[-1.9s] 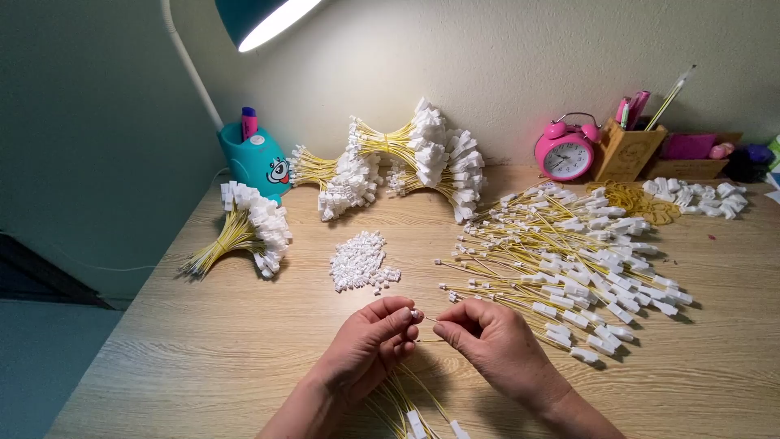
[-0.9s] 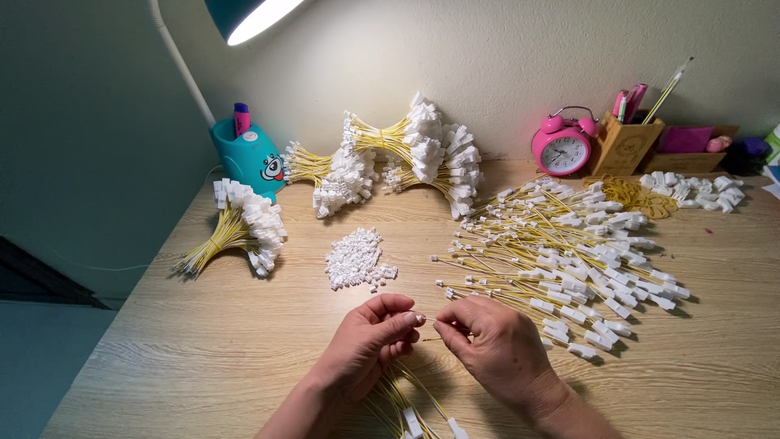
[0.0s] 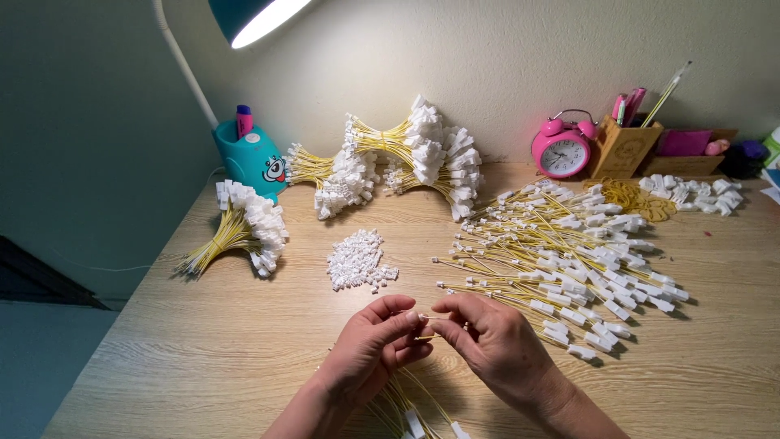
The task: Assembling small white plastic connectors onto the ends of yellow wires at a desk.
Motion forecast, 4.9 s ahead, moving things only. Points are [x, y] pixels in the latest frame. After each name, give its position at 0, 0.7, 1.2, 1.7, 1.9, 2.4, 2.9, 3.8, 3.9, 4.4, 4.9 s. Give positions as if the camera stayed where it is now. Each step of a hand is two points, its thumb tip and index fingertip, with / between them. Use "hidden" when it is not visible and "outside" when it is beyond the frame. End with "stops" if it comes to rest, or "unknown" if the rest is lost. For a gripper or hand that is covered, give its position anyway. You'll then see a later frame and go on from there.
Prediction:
yellow wire with white plug: [466, 326] [460, 324] [464, 324] [465, 325] [466, 325] [483, 321] [485, 340] [485, 340] [485, 340] [485, 340] hidden
yellow wire with white plug: [433, 399] [433, 399] [433, 399] [433, 399] [433, 399] [433, 399] [433, 399] [456, 324] [455, 324] [456, 328] [441, 323]
small white connector: [422, 317] [419, 314] [420, 315] [423, 316] [426, 318] [450, 311] [450, 311] [450, 311] [450, 311] [450, 311] hidden
left hand: [417, 318]/[410, 305] [414, 314]/[409, 302] [416, 317]/[410, 303] [418, 317]/[410, 305] [419, 319]/[413, 307] [413, 313]/[415, 295] [448, 350]/[440, 313] [395, 290]/[417, 295] [400, 294]/[416, 292] [407, 298]/[413, 297] [421, 313]/[425, 307]
right hand: [434, 325]/[436, 313] [439, 325]/[445, 325] [441, 321]/[448, 325] [440, 321]/[447, 324] [438, 322]/[443, 325] [464, 313]/[469, 290] [462, 420]/[481, 418] [504, 342]/[512, 344] [502, 344]/[509, 345] [502, 347]/[513, 347] [423, 321]/[423, 326]

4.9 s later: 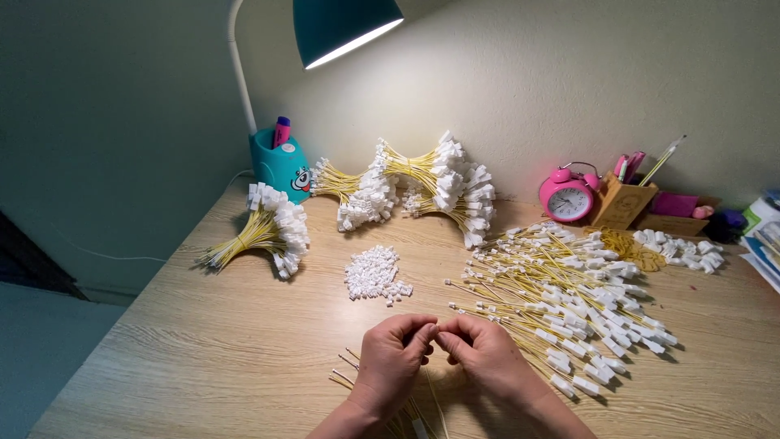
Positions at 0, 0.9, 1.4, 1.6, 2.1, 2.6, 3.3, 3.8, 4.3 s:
yellow wire with white plug: [457, 338] [475, 347] [479, 343] [482, 339] [485, 341] [487, 343] [488, 347] stops
small white connector: hidden hidden [404, 302] [420, 316] [434, 331] [437, 336] [438, 339] [440, 343] [443, 345]
left hand: [436, 327]/[439, 323] [394, 302]/[386, 301] [405, 305]/[403, 305] [418, 315]/[419, 312] [433, 332]/[431, 319] [434, 335]/[432, 318] [435, 338]/[433, 320] [436, 342]/[436, 323] [439, 342]/[436, 327]
right hand: [436, 336]/[434, 341] [443, 346]/[443, 346] [447, 340]/[446, 344] [450, 334]/[446, 342] [454, 337]/[451, 343] [456, 338]/[456, 350] [456, 342]/[462, 358] [456, 343]/[462, 360] [449, 345]/[454, 362]

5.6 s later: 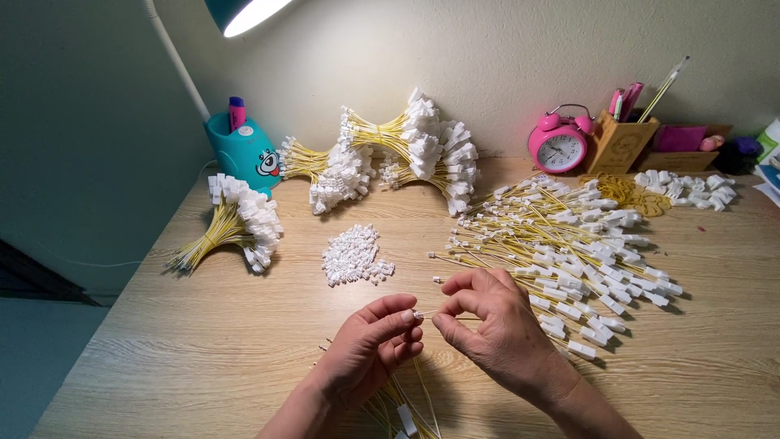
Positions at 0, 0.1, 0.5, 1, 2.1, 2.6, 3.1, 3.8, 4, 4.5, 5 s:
yellow wire with white plug: [466, 318] [465, 318] [465, 320] [469, 321] [466, 327] [467, 329] [467, 328] [464, 327] [465, 325] [485, 325] [485, 325]
yellow wire with white plug: [429, 399] [429, 399] [429, 399] [429, 399] [429, 399] [429, 399] [429, 399] [429, 399] [429, 399] [429, 399] [416, 413]
small white connector: [418, 315] [418, 314] [419, 316] [414, 312] [419, 316] [419, 320] [421, 322] [426, 321] [424, 317] [444, 306] [444, 306]
left hand: [413, 317]/[413, 302] [413, 317]/[413, 302] [414, 317]/[413, 304] [409, 312]/[404, 300] [414, 319]/[413, 301] [415, 322]/[415, 303] [417, 323]/[416, 306] [419, 323]/[416, 308] [416, 319]/[417, 302] [410, 336]/[412, 322] [418, 348]/[415, 316]
right hand: [438, 320]/[444, 324] [438, 319]/[446, 326] [438, 319]/[443, 327] [432, 319]/[432, 318] [434, 323]/[447, 337] [434, 323]/[446, 337] [435, 322]/[453, 335] [431, 322]/[444, 332] [436, 320]/[440, 322] [434, 361]/[458, 366] [443, 411]/[455, 416]

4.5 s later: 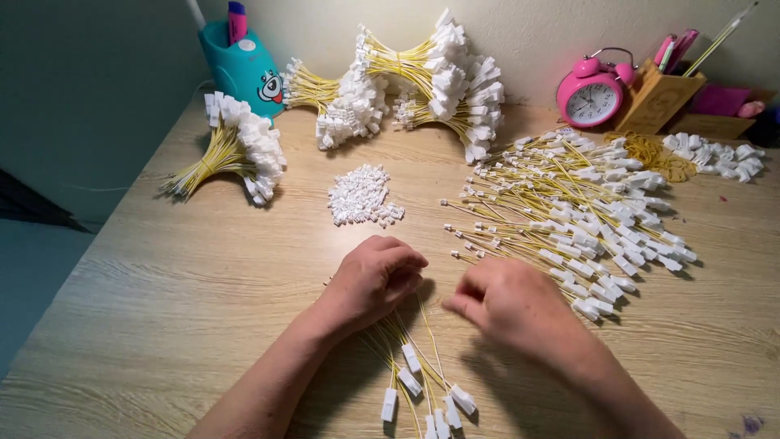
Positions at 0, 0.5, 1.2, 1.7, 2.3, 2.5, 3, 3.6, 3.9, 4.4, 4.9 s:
yellow wire with white plug: [438, 354] [431, 351] [470, 282] [447, 280] [559, 245] [527, 256] [520, 217] [505, 223] [477, 244] [465, 244] [472, 238]
yellow wire with white plug: hidden hidden [458, 335] [457, 329] [485, 323] [507, 324] [510, 291] hidden hidden hidden hidden
left hand: [419, 280]/[422, 266] [425, 292]/[425, 261] [460, 328]/[456, 316] [475, 327]/[472, 298] [446, 318]/[441, 315] [440, 313]/[438, 317] [508, 303]/[503, 293] [478, 266]/[483, 247] [449, 231]/[455, 233] [451, 239]/[455, 235] [426, 224]/[431, 234]
right hand: [442, 307]/[466, 313] [447, 354]/[457, 359] [475, 289]/[480, 300] [463, 291]/[469, 300] [613, 211]/[604, 208] [584, 217]/[575, 215] [564, 243]/[565, 222] [529, 250]/[535, 217] [503, 260]/[504, 226] [512, 240]/[497, 225] [522, 236]/[511, 220]

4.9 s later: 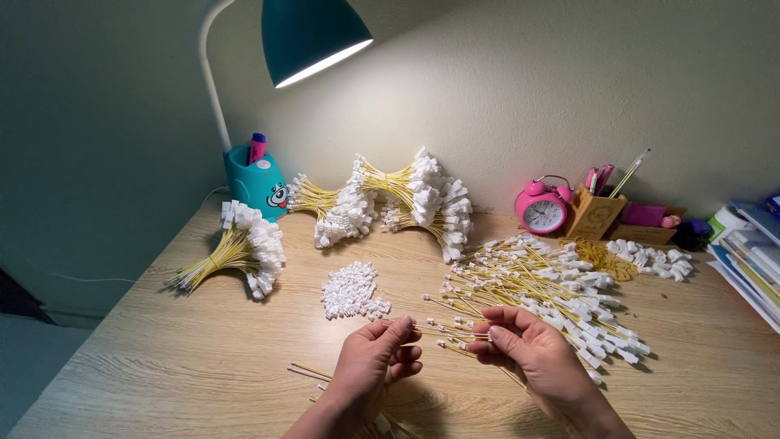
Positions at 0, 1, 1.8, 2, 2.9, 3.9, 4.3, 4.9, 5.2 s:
yellow wire with white plug: [448, 332] [465, 354] [461, 363] [460, 363] [464, 364] [463, 368] [463, 369] [457, 370] [461, 364]
small white connector: hidden hidden hidden hidden [405, 347] [412, 356] [414, 360] [418, 362] [410, 353]
left hand: [409, 319]/[413, 327] [436, 347]/[436, 348] [378, 316]/[373, 321] [383, 322]/[376, 325] [405, 350]/[402, 341] [409, 359]/[405, 346] [411, 360]/[406, 347] [414, 364]/[409, 347] [405, 354]/[401, 337]
right hand: [493, 329]/[483, 315] [443, 356]/[442, 355] [433, 362]/[434, 361] [434, 362]/[434, 362] [433, 357]/[430, 362] [432, 360]/[430, 369] [434, 360]/[434, 369] [430, 362]/[432, 375] [438, 356]/[426, 359]

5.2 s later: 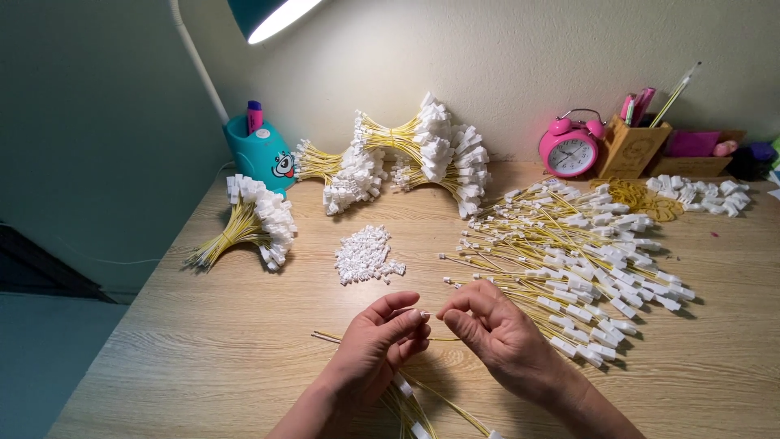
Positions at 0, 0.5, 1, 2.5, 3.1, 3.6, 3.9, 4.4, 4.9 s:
left hand: [418, 316]/[414, 298] [412, 309]/[408, 296] [423, 320]/[420, 305] [429, 326]/[426, 310] [429, 327]/[425, 311] [429, 325]/[425, 310] [424, 320]/[420, 301] [419, 317]/[412, 296] [426, 321]/[422, 299]
right hand: [449, 317]/[439, 320] [446, 327]/[443, 324] [447, 324]/[450, 328] [444, 324]/[454, 328] [443, 324]/[452, 332] [441, 324]/[449, 332] [442, 328]/[446, 329] [456, 319]/[462, 325] [452, 325]/[456, 325]

